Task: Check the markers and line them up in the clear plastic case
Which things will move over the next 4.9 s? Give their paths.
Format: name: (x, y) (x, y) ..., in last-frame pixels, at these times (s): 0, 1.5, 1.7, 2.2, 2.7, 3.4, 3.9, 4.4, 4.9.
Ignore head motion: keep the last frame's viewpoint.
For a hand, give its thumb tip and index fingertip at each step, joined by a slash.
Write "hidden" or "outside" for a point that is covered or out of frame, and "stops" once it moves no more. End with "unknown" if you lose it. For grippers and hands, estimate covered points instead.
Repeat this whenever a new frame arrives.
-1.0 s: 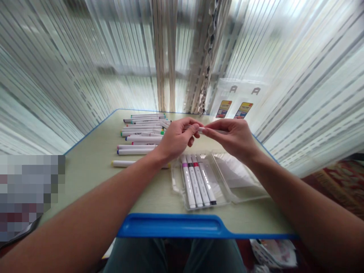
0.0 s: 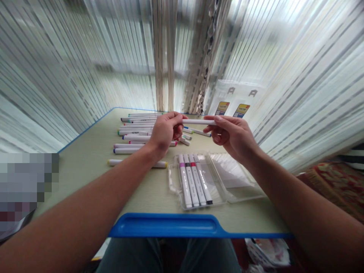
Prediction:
white marker with pink end: (198, 121) (204, 121) (205, 121) (205, 120) (207, 120) (206, 124) (202, 126) (202, 128) (197, 123)
left hand: (183, 117)/(187, 120) (188, 117)/(192, 121) (189, 117)/(194, 121) (185, 118)/(193, 118) (189, 120)/(196, 119) (194, 123)/(196, 123) (199, 125)/(198, 127) (204, 128)/(199, 128) (192, 121)/(190, 122)
right hand: (213, 117)/(205, 119) (218, 115)/(211, 119) (219, 113)/(213, 118) (222, 116)/(216, 117) (224, 117)/(218, 118) (218, 119)/(213, 121) (207, 123)/(206, 125) (201, 130)/(202, 130) (210, 120)/(203, 121)

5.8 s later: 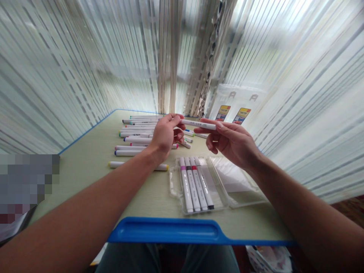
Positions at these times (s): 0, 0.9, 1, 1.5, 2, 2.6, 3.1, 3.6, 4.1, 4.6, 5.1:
white marker with pink end: (198, 124) (189, 122) (190, 122) (191, 118) (194, 118) (209, 128) (216, 133) (211, 131) (205, 131) (189, 123) (215, 137)
left hand: (181, 117)/(183, 119) (189, 111)/(186, 111) (189, 110)/(190, 113) (193, 113)/(195, 113) (202, 122)/(202, 118) (209, 136)/(217, 132) (216, 149)/(221, 138) (221, 146)/(216, 141) (208, 122)/(200, 124) (189, 106)/(192, 114) (215, 139)/(229, 128)
right hand: (215, 124)/(201, 122) (200, 137)/(194, 136) (198, 139)/(195, 141) (198, 137)/(195, 146) (197, 139)/(196, 152) (208, 133)/(206, 120) (224, 112)/(217, 122) (206, 131)/(203, 132) (199, 135)/(200, 144) (196, 144)/(190, 146) (204, 136)/(199, 135)

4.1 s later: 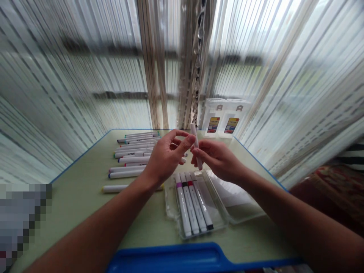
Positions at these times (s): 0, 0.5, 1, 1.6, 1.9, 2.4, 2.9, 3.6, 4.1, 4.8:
white marker with pink end: (197, 146) (181, 140) (206, 153) (205, 152) (199, 147) (195, 133) (197, 155) (196, 161) (205, 138) (204, 172)
left hand: (197, 138)/(191, 140) (178, 125)/(182, 131) (205, 156)/(215, 145) (205, 156)/(216, 145) (200, 151)/(206, 141) (190, 136)/(184, 135) (199, 157)/(201, 160) (199, 159)/(199, 165) (195, 148)/(194, 147) (195, 147)/(188, 138)
right hand: (191, 152)/(194, 159) (189, 160)/(185, 162) (197, 151)/(192, 151) (197, 152)/(193, 153) (195, 152)/(191, 153) (212, 130)/(212, 130) (196, 160)/(194, 151) (194, 166)/(190, 160) (212, 130)/(216, 133) (194, 163)/(189, 148)

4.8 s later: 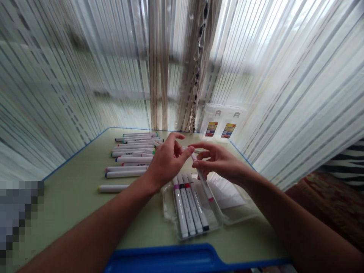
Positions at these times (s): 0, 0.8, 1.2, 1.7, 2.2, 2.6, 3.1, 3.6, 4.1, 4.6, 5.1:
white marker with pink end: (201, 174) (205, 203) stops
white marker with green ends: hidden hidden hidden hidden hidden hidden hidden (184, 140) (184, 144) (187, 145) (201, 150)
left hand: (194, 150)/(186, 141) (212, 227)/(213, 214) (214, 231)/(220, 219) (215, 231)/(219, 220) (209, 215)/(210, 212) (162, 146)/(165, 149) (159, 152)/(162, 154) (189, 150)/(181, 147) (200, 149)/(190, 153) (188, 140)/(190, 151) (204, 153)/(203, 156)
right hand: (192, 166)/(187, 151) (194, 182)/(192, 173) (196, 187)/(192, 175) (197, 188)/(193, 176) (195, 166)/(197, 166) (198, 159)/(198, 162) (197, 159)/(197, 162) (195, 155)/(196, 159) (190, 167)/(188, 157) (194, 165)/(187, 154) (203, 143)/(201, 149)

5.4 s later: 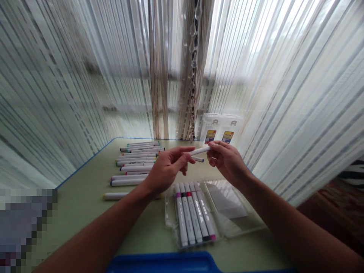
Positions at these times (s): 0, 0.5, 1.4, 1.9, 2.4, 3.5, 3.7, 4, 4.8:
white marker with green ends: (200, 150) (205, 160) (206, 156) (205, 155) (201, 152) (195, 153) (195, 155) (198, 158) (192, 156)
left hand: (194, 156)/(196, 150) (206, 169)/(211, 156) (202, 164)/(206, 160) (200, 165)/(204, 155) (194, 155)/(199, 151) (193, 156)/(190, 154) (193, 157)/(191, 155) (195, 160)/(196, 159) (184, 151)/(187, 155)
right hand: (209, 144)/(209, 147) (203, 153)/(204, 154) (207, 150)/(207, 149) (208, 149)/(209, 149) (211, 146)/(211, 147) (206, 147)/(204, 150) (200, 153)/(200, 154) (194, 163)/(197, 159) (197, 158)/(196, 158)

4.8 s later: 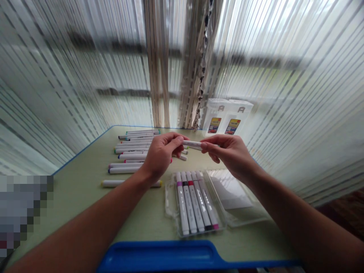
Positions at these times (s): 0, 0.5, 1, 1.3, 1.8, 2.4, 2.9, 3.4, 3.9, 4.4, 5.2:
white marker with green ends: (195, 144) (194, 141) (197, 139) (200, 134) (203, 134) (202, 136) (200, 136) (200, 145) (199, 147) (201, 149) (197, 145)
left hand: (186, 138)/(189, 142) (179, 135)/(181, 140) (181, 134)/(185, 136) (185, 135)/(189, 134) (191, 139)/(194, 131) (194, 142)/(195, 134) (189, 140)/(191, 134) (195, 146)/(198, 142) (193, 146)/(198, 143) (200, 155)/(201, 147) (191, 142)/(193, 141)
right hand: (200, 145)/(199, 145) (209, 142)/(202, 139) (209, 140)/(206, 135) (218, 133)/(214, 130) (219, 135)/(216, 130) (218, 136)/(215, 132) (214, 135)/(214, 134) (199, 149)/(202, 149) (198, 150)/(200, 153) (196, 153)/(202, 158) (199, 149)/(201, 153)

